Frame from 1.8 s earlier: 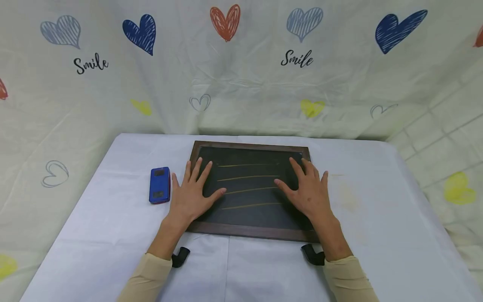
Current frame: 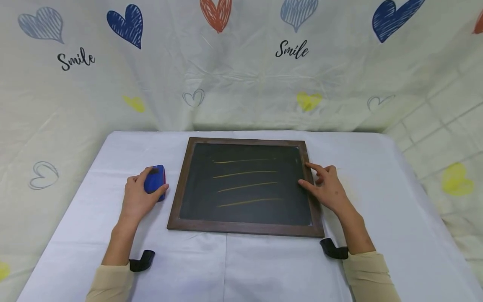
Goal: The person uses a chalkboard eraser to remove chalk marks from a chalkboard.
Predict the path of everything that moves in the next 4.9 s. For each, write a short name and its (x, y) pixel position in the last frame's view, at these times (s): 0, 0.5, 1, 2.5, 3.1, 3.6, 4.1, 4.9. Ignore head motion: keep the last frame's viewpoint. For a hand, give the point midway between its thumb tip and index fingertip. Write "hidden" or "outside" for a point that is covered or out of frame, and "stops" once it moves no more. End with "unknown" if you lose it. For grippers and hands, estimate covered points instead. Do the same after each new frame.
blue chalkboard eraser: (155, 182) (155, 182) (154, 182) (177, 181) (198, 196) (207, 206) (210, 208) (214, 207)
left hand: (163, 177) (161, 177) (160, 180) (183, 186) (204, 202) (212, 214) (216, 216) (221, 215)

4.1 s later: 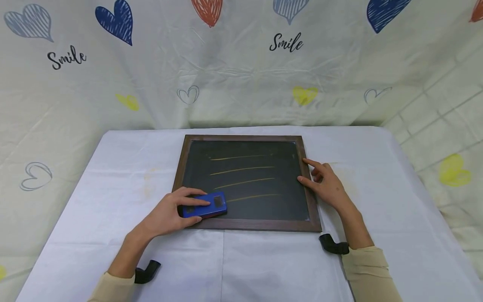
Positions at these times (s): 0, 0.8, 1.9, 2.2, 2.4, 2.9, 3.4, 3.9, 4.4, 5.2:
blue chalkboard eraser: (205, 206) (209, 205) (231, 201) (234, 200) (236, 200) (241, 199) (251, 196) (264, 194) (275, 194) (280, 193)
left hand: (212, 214) (217, 213) (238, 209) (241, 208) (243, 208) (248, 207) (258, 204) (271, 202) (282, 201) (288, 200)

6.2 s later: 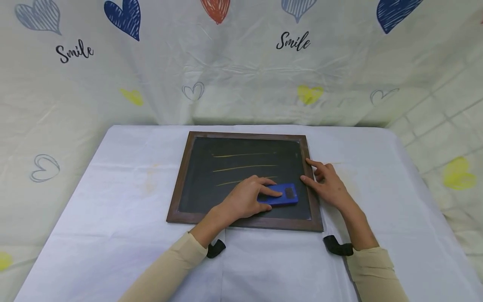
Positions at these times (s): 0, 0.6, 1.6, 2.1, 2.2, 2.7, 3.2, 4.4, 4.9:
blue chalkboard eraser: (277, 195) (267, 197) (243, 197) (229, 198) (227, 199) (217, 199) (213, 200) (195, 189) (196, 190)
left hand: (284, 202) (272, 204) (249, 205) (236, 206) (233, 207) (223, 207) (218, 207) (199, 196) (201, 197)

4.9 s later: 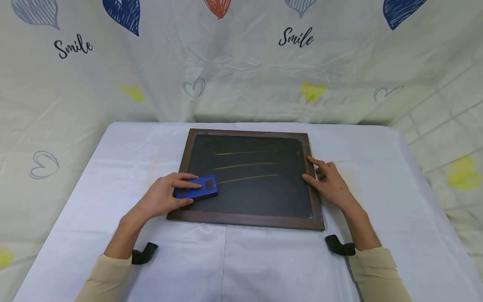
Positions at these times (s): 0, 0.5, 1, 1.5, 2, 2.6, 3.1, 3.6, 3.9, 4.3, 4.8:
blue chalkboard eraser: (196, 188) (203, 187) (211, 186) (219, 185) (230, 183) (242, 181) (251, 179) (256, 178) (259, 178) (266, 178) (271, 179)
left hand: (202, 195) (209, 194) (218, 193) (225, 191) (237, 189) (249, 187) (258, 185) (263, 185) (267, 185) (274, 185) (278, 186)

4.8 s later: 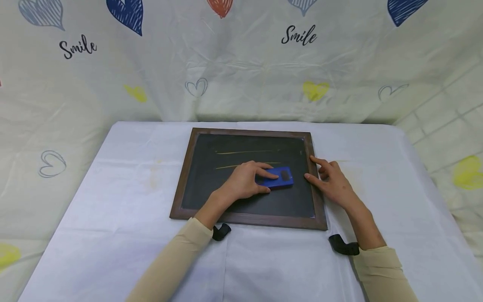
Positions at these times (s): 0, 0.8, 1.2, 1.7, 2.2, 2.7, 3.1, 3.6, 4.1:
blue chalkboard eraser: (274, 178) (284, 178) (284, 179) (280, 180) (269, 181) (254, 182) (244, 182) (234, 182) (219, 184)
left hand: (281, 185) (291, 185) (290, 186) (286, 187) (275, 188) (261, 189) (251, 189) (240, 190) (225, 191)

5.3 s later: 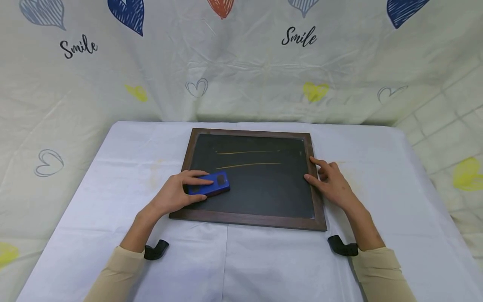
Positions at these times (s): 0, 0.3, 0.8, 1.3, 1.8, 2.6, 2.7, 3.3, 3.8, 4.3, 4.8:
blue chalkboard eraser: (209, 185) (204, 179) (196, 176) (201, 172) (210, 170) (226, 167) (228, 166) (230, 167) (241, 167) (254, 167) (269, 167)
left hand: (215, 191) (211, 186) (202, 181) (207, 178) (216, 176) (232, 173) (233, 172) (237, 173) (248, 173) (260, 173) (275, 173)

